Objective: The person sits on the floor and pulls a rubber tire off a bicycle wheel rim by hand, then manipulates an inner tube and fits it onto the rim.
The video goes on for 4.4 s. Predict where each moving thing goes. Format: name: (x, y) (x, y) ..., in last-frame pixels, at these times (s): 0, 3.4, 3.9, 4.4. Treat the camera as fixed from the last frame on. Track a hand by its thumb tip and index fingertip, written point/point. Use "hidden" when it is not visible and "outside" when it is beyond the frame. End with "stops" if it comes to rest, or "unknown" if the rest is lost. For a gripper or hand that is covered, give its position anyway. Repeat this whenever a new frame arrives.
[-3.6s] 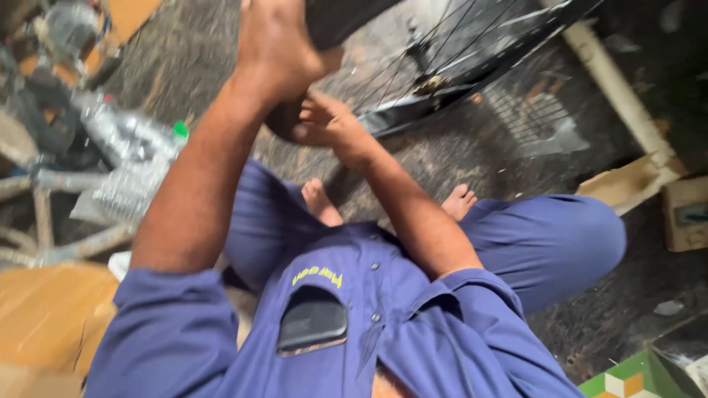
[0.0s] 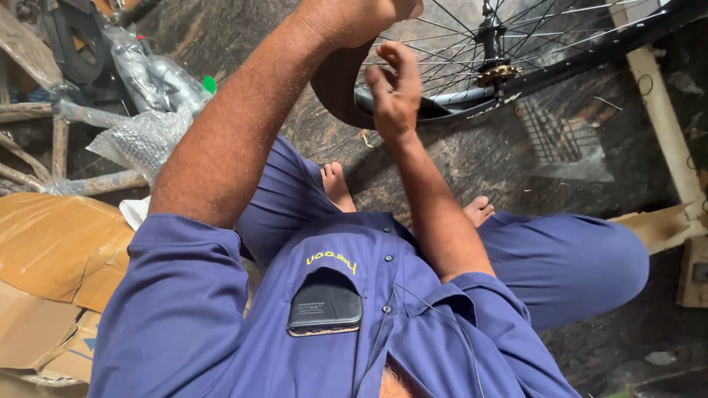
black spoked bicycle wheel: (490, 44) (488, 52) (509, 53) (525, 47)
right hand: (368, 67)/(378, 39) (370, 95)/(358, 58) (375, 139)/(366, 110) (409, 59)/(403, 43)

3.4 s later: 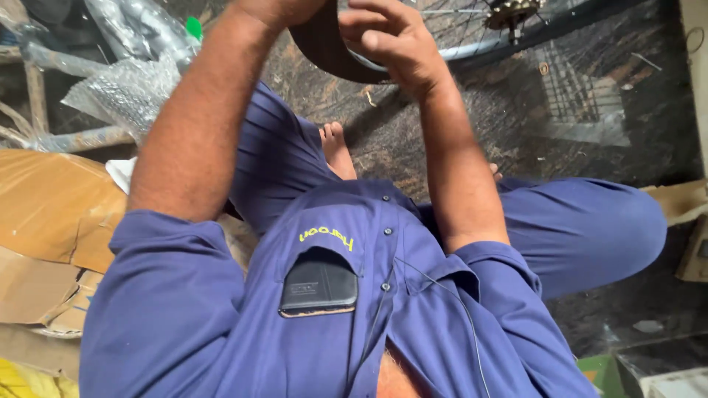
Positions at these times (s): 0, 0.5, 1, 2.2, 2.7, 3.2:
black spoked bicycle wheel: (498, 11) (520, 13) (540, 5) (537, 24) (528, 12) (501, 9)
right hand: (366, 60)/(352, 18) (370, 111)/(362, 78) (409, 18)/outside outside (375, 82)/(359, 21) (368, 34)/(381, 9)

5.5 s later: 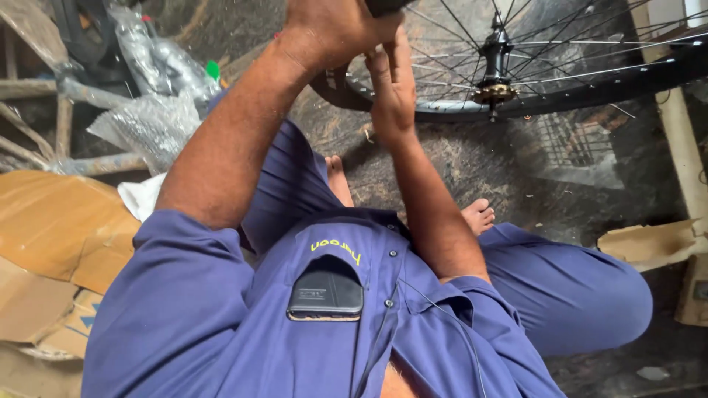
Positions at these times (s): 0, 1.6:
black spoked bicycle wheel: (494, 55) (511, 39)
left hand: (396, 16)/(375, 6) (417, 22)/(398, 11)
right hand: (385, 56)/(393, 21) (396, 51)/(381, 42)

